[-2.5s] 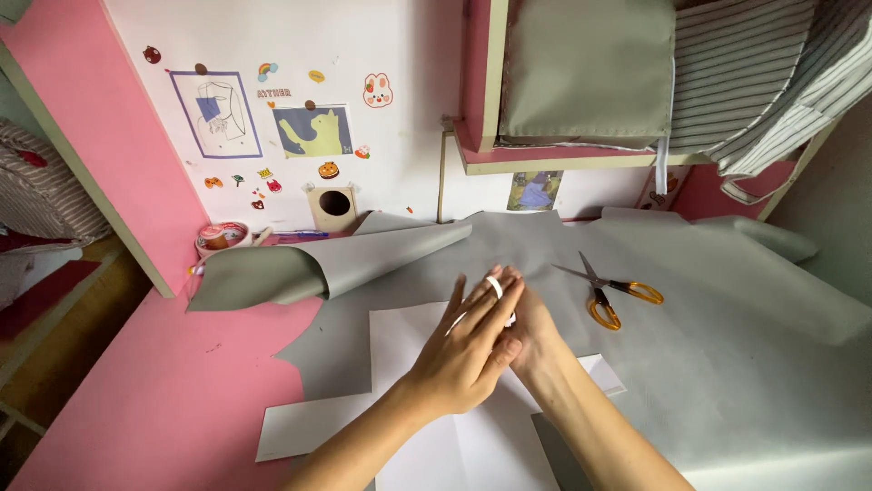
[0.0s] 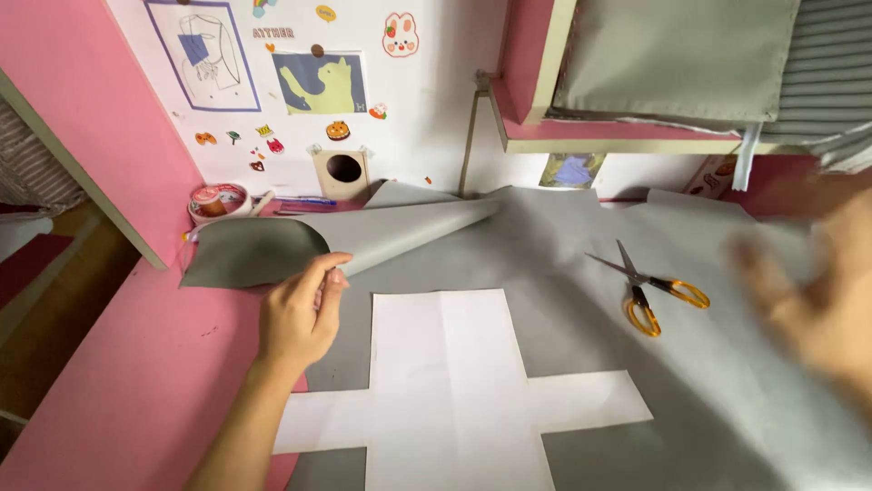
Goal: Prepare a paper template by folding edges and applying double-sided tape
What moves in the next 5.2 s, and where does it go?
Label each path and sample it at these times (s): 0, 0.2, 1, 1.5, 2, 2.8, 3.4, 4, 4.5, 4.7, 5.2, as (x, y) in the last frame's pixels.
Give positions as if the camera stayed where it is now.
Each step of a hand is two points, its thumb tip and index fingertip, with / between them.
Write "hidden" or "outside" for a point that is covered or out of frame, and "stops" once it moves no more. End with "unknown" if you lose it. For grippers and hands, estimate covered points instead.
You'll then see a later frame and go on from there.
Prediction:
white cross-shaped paper template: (452, 409) (452, 409) (465, 409) (436, 416) (458, 426) (457, 419) (449, 399) (440, 398) (433, 390) (432, 390) (429, 397)
white tape backing strip: hidden hidden hidden hidden hidden hidden (448, 341) (542, 352) (592, 353) (591, 352) (602, 359)
left hand: (333, 274)/(346, 261) (340, 281)/(353, 273) (352, 273)/(367, 272) (593, 409)/(593, 400) (655, 454)/(650, 442) (626, 454)/(624, 444) (398, 314)/(394, 324) (567, 371)/(571, 368) (604, 379)/(605, 365) (600, 370)/(604, 364) (596, 376)/(594, 380)

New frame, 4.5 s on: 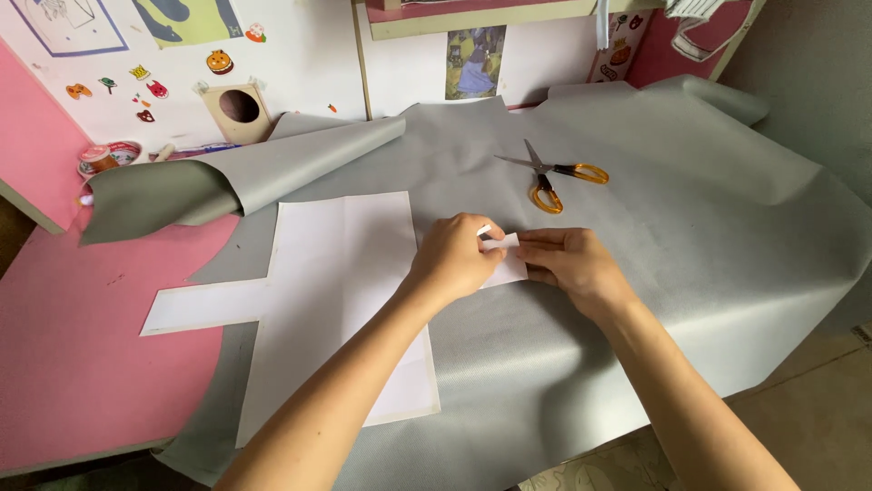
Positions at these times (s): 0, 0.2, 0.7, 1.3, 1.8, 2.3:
white cross-shaped paper template: (341, 293) (342, 295) (341, 308) (332, 315) (330, 320) (327, 325)
white tape backing strip: (485, 232) (485, 232) (493, 234) (493, 242) (501, 249) (499, 248)
left hand: (498, 252)/(501, 242) (494, 245)/(500, 242) (489, 250)/(491, 257) (486, 252)/(489, 267) (489, 253)/(487, 270) (489, 255)/(488, 277)

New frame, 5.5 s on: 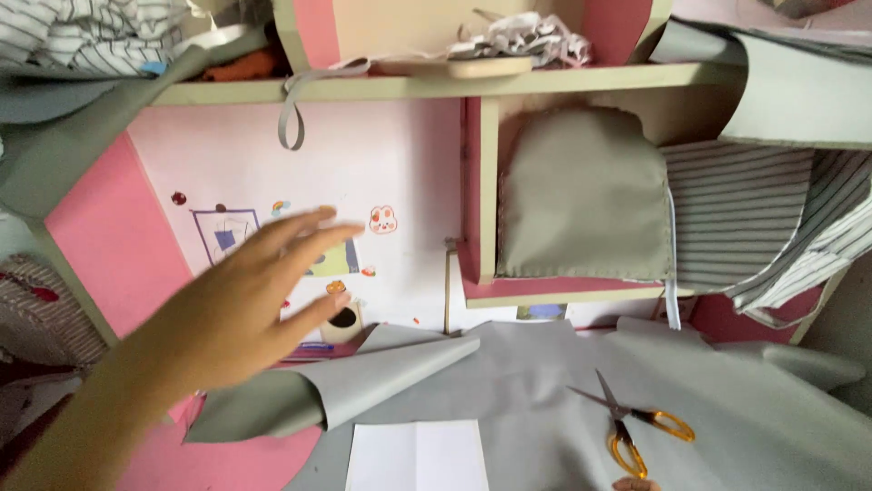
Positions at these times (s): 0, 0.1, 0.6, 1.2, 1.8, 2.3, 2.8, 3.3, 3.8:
roll of double-sided tape: (232, 360) (232, 360) (232, 360) (232, 360) (222, 339) (426, 417) (452, 467) outside (467, 451)
left hand: (343, 298)/(360, 232) (322, 376)/(340, 327) (334, 424)/(347, 410) (223, 371)/(236, 363) (207, 359)/(226, 332) (380, 412)/(379, 424) (427, 443)/(438, 433) (452, 467)/(473, 440) (446, 458)/(454, 478)
right hand: (600, 471)/(619, 456) (599, 487)/(619, 472) (630, 461)/(637, 451) outside/(628, 463) (608, 475)/(609, 478) (484, 428)/(473, 384) (483, 458)/(468, 450) (473, 456)/(460, 439) (497, 438)/(493, 429)

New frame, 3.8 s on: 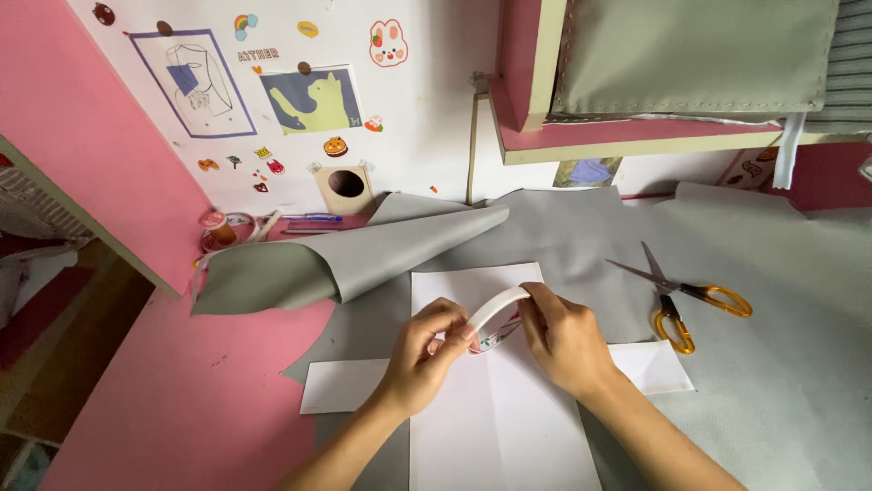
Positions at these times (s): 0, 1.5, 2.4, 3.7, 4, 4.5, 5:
roll of double-sided tape: (493, 321) (477, 318) (490, 303) (480, 297) (465, 302) (290, 341) (279, 340)
left hand: (473, 329)/(480, 348) (468, 325)/(470, 304) (463, 323)/(471, 309) (461, 320)/(462, 314) (442, 332)/(440, 329) (282, 413)/(285, 412) (292, 424)/(292, 419)
right hand: (527, 308)/(522, 299) (499, 323)/(489, 311) (492, 328)/(491, 313) (486, 332)/(482, 321) (474, 334)/(468, 325) (332, 359)/(321, 363) (315, 360)/(318, 360)

